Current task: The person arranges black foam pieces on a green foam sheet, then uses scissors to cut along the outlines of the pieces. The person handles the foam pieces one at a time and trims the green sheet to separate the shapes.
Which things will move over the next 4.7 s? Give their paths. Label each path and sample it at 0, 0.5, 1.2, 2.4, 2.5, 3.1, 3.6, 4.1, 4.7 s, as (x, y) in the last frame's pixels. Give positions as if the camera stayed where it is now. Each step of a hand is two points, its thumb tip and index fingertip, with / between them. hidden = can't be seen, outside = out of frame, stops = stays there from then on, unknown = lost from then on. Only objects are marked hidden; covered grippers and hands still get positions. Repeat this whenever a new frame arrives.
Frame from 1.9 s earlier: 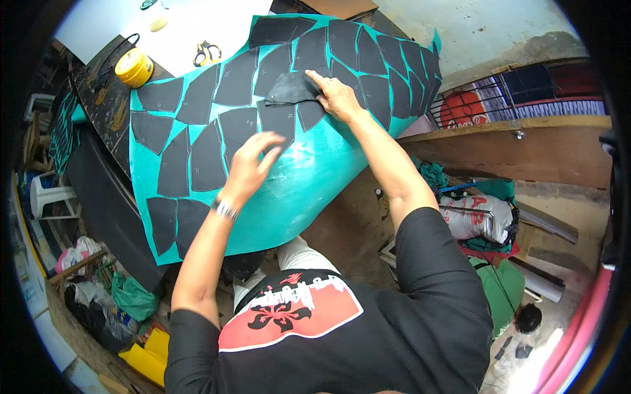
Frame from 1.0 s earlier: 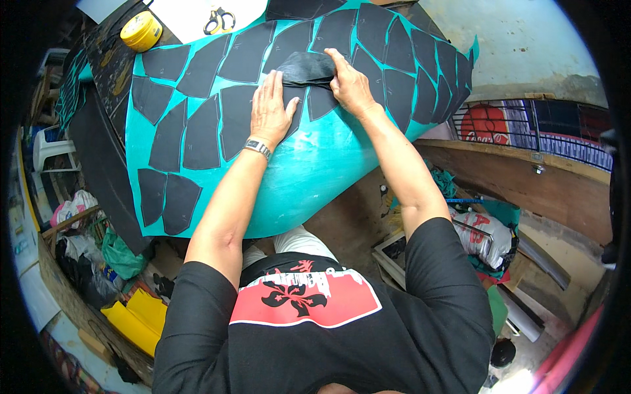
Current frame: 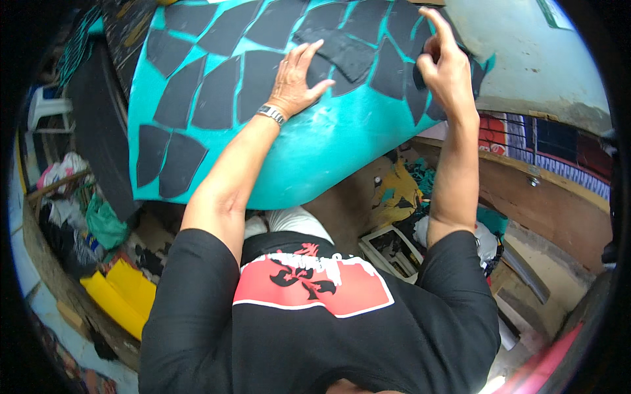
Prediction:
black foam piece: (424, 69) (247, 193) (230, 165) (228, 163) (227, 163) (216, 176) (217, 175) (215, 174) (225, 166)
left hand: (335, 82)/(322, 39) (253, 190)/(253, 180) (209, 186)/(211, 178) (212, 187)/(211, 180) (212, 187)/(210, 180) (208, 191)/(204, 183) (194, 192)/(191, 188) stops
right hand: (428, 57)/(422, 12) (261, 168)/(250, 119) (250, 129)/(248, 92) (251, 124)/(250, 92) (251, 124)/(247, 95) (242, 162)/(218, 139) (240, 164)/(216, 141) (238, 149)/(219, 125) (255, 135)/(250, 107)

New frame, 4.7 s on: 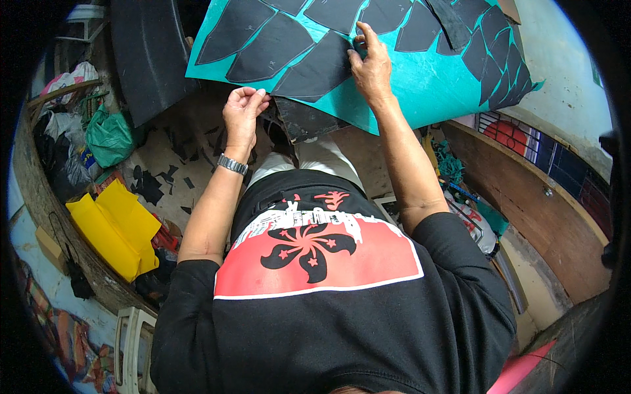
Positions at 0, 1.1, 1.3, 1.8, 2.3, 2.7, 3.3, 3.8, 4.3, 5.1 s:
black foam piece: (449, 23) (449, 23) (449, 23) (449, 23) (449, 23) (439, 10) (536, 65) (407, 107) (374, 91) (371, 92)
large green foam sheet: (380, 39) (380, 39) (370, 34) (366, 28) (383, 41) stops
left hand: (261, 91)/(254, 91) (298, 87)/(260, 70) (297, 83)/(273, 70) (290, 86)/(270, 71) (252, 85)/(220, 72) (438, 63)/(444, 55) (453, 48)/(451, 25) (389, 114)/(385, 105) (349, 87)/(341, 78) (365, 68)/(360, 56)
right hand: (351, 53)/(360, 25) (339, 57)/(358, 22) (346, 41)/(365, 11) (304, 17)/outside (422, 28)/(446, 6) (445, 32)/(454, 12) (540, 59)/(549, 43) (420, 94)/(400, 47) (398, 88)/(398, 44) (383, 106)/(392, 68)

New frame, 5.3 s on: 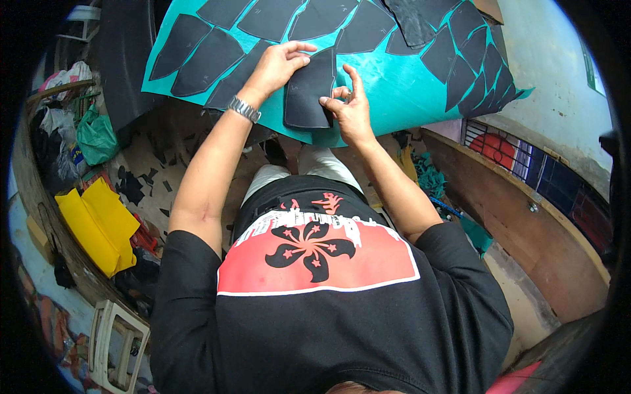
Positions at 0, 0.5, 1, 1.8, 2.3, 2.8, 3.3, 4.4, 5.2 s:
black foam piece: (237, 77) (237, 77) (237, 77) (237, 77) (237, 77) (237, 77) (237, 77) (237, 77) (268, 72)
black foam piece: (310, 91) (302, 96) (286, 92) (306, 87) (312, 84) (314, 84) (369, 23) (379, 32) (379, 32)
left hand: (309, 60)/(313, 51) (310, 72)/(317, 52) (270, 76)/(267, 55) (273, 106)/(273, 112) (281, 106)/(277, 112) (283, 103)/(279, 111) (246, 84)/(241, 74) (211, 101)/(209, 96) (211, 84)/(195, 66)
right hand: (318, 102)/(343, 67) (322, 92)/(360, 58) (320, 118)/(318, 67) (330, 73)/(328, 29) (336, 71)/(344, 35) (338, 70)/(349, 33) (375, 38)/(385, 5) (312, 45)/(303, 4) (224, 101)/(198, 100)

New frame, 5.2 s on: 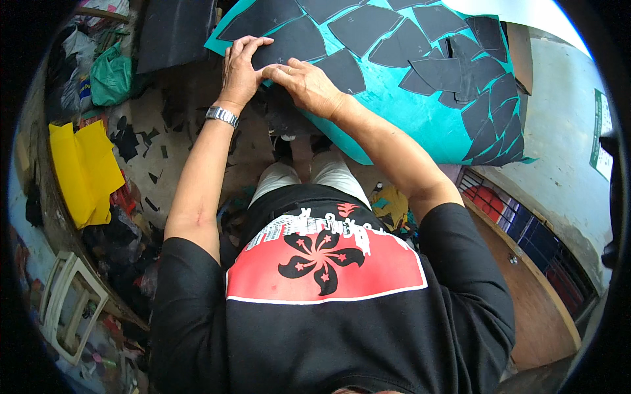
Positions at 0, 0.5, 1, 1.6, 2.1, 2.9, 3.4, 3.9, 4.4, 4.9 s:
black foam piece: (335, 75) (376, 79) (343, 87) (343, 87) (343, 87) (357, 88) (414, 88) (464, 75) (490, 60) (456, 58)
black foam piece: (436, 74) (436, 74) (436, 74) (436, 74) (436, 74) (436, 74) (436, 74) (436, 74) (436, 74) (443, 85)
large green foam sheet: (385, 64) (385, 64) (383, 85) (390, 82) (392, 75) (387, 75) stops
left hand: (278, 64)/(270, 40) (280, 66)/(268, 41) (248, 66)/(245, 40) (236, 81)/(233, 54) (254, 97)/(243, 73) (326, 60)/(327, 35) (327, 56)/(329, 33) (327, 58)/(328, 36) (377, 51)/(372, 33) (429, 83)/(433, 65)
right hand: (288, 86)/(264, 75) (414, 74)/(439, 48) (492, 122)/(511, 125) (521, 136)/(531, 116) (527, 94)/(529, 74) (380, 93)/(407, 72) (419, 102)/(450, 54) (495, 77)/(523, 54) (515, 67)/(521, 49) (473, 75)/(487, 73)

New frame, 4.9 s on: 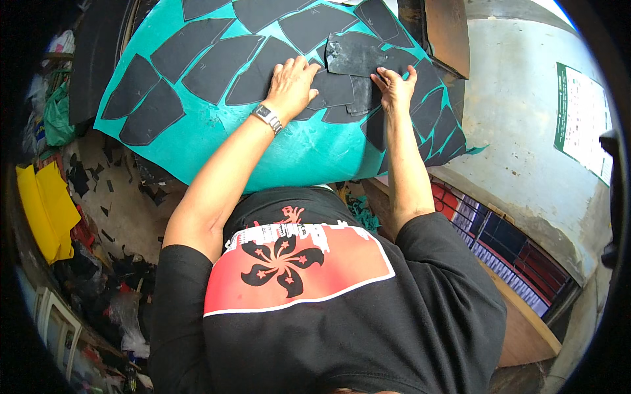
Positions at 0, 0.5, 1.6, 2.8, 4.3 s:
black foam piece: (328, 91) (322, 65) (164, 150) (174, 142) (171, 141)
left hand: (314, 91)/(317, 70) (300, 87)/(296, 78) (182, 147)/(179, 135) (176, 150)/(178, 155) (176, 146)/(177, 152)
right hand: (379, 70)/(405, 64) (369, 70)/(396, 53) (210, 150)/(199, 104) (227, 112)/(217, 79) (230, 114)/(220, 77)

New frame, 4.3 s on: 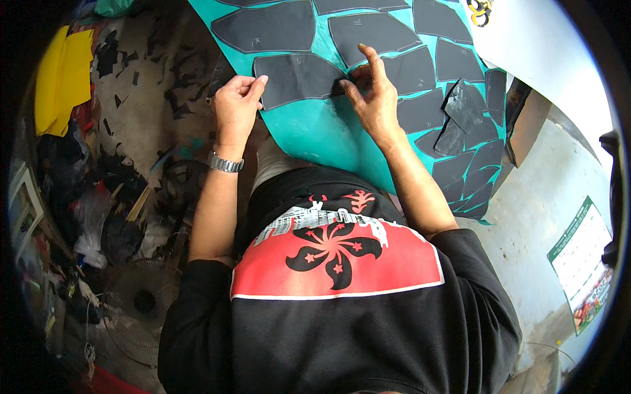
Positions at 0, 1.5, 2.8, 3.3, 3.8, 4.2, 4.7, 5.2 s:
black foam piece: (464, 105) (464, 105) (453, 99) (499, 117) (329, 130) (315, 119) (323, 113) (322, 113)
black foam piece: (297, 79) (305, 77) (313, 76) stops
left hand: (265, 78)/(260, 84) (295, 96)/(286, 59) (341, 117)/(351, 72) (338, 95)/(334, 60) (325, 136)/(329, 115) (283, 120)/(285, 108) (291, 116)/(274, 96) (292, 116)/(274, 96)
right hand: (344, 84)/(362, 47) (325, 73)/(366, 31) (452, 109)/(484, 89) (496, 126)/(521, 128) (348, 139)/(370, 88) (356, 141)/(363, 95) (364, 114)/(382, 87) (365, 113)/(388, 86)

